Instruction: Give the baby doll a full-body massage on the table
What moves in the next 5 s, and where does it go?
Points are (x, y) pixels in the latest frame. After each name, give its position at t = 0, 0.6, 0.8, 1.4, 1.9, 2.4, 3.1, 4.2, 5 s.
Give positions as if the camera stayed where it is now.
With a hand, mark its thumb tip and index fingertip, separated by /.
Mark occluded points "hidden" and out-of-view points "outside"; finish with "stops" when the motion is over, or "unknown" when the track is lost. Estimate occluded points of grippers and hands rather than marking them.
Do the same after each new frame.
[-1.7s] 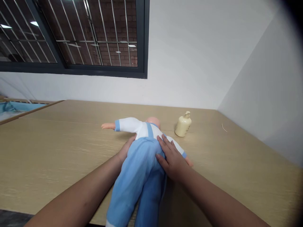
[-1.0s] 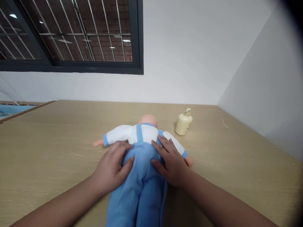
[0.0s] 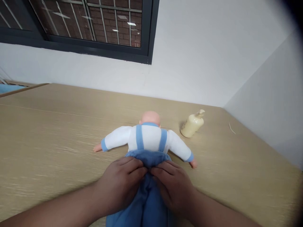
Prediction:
baby doll in blue overalls: (148, 163) (149, 163) (149, 164) (149, 165) (151, 169) (150, 169) stops
left hand: (141, 176)/(149, 174) (142, 176)/(150, 160) (143, 171)/(152, 163) (142, 169)/(150, 153) (145, 163)/(150, 161) (145, 165)/(150, 154) (147, 155)/(149, 151) (148, 155)/(151, 144) (150, 152)/(149, 136)
right hand: (156, 179)/(148, 176) (155, 173)/(150, 163) (157, 169)/(151, 167) (157, 174)/(153, 154) (155, 166)/(155, 161) (155, 167)/(152, 154) (156, 156)/(153, 148) (155, 154)/(153, 143) (155, 151)/(154, 136)

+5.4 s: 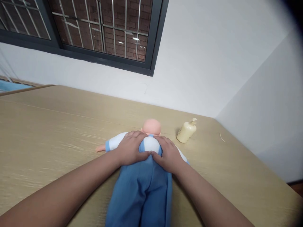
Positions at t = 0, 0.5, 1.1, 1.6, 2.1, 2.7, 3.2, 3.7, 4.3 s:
left hand: (149, 152)/(150, 136) (149, 153)/(149, 140) (148, 154)/(150, 143) (148, 153)/(151, 144) (147, 153)/(150, 144) (147, 152)/(149, 138) (148, 152)/(149, 137) (148, 152)/(149, 136) (146, 148)/(144, 138)
right hand: (153, 152)/(154, 137) (153, 153)/(153, 141) (152, 153)/(153, 144) (152, 153)/(152, 142) (152, 153)/(153, 141) (154, 152)/(155, 140) (153, 152)/(154, 138) (153, 152)/(155, 139) (156, 150)/(158, 140)

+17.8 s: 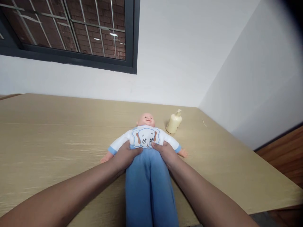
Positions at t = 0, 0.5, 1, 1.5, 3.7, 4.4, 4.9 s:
left hand: (144, 148)/(144, 140) (147, 149)/(144, 139) (143, 139)/(148, 139) (144, 143)/(143, 145) (145, 147)/(145, 139) (138, 145)/(135, 138) (138, 147)/(142, 140)
right hand: (152, 143)/(151, 137) (161, 134)/(149, 137) (153, 141)/(151, 138) (151, 143)/(150, 140) unknown

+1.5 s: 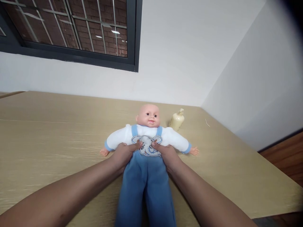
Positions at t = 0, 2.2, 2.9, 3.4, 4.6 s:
baby doll in blue overalls: (146, 161) (146, 158) (145, 156) (143, 156) (143, 154)
left hand: (145, 142)/(144, 144) (146, 146)/(147, 138) (139, 144)/(135, 137) (139, 146)/(143, 139) (141, 139)/(139, 144)

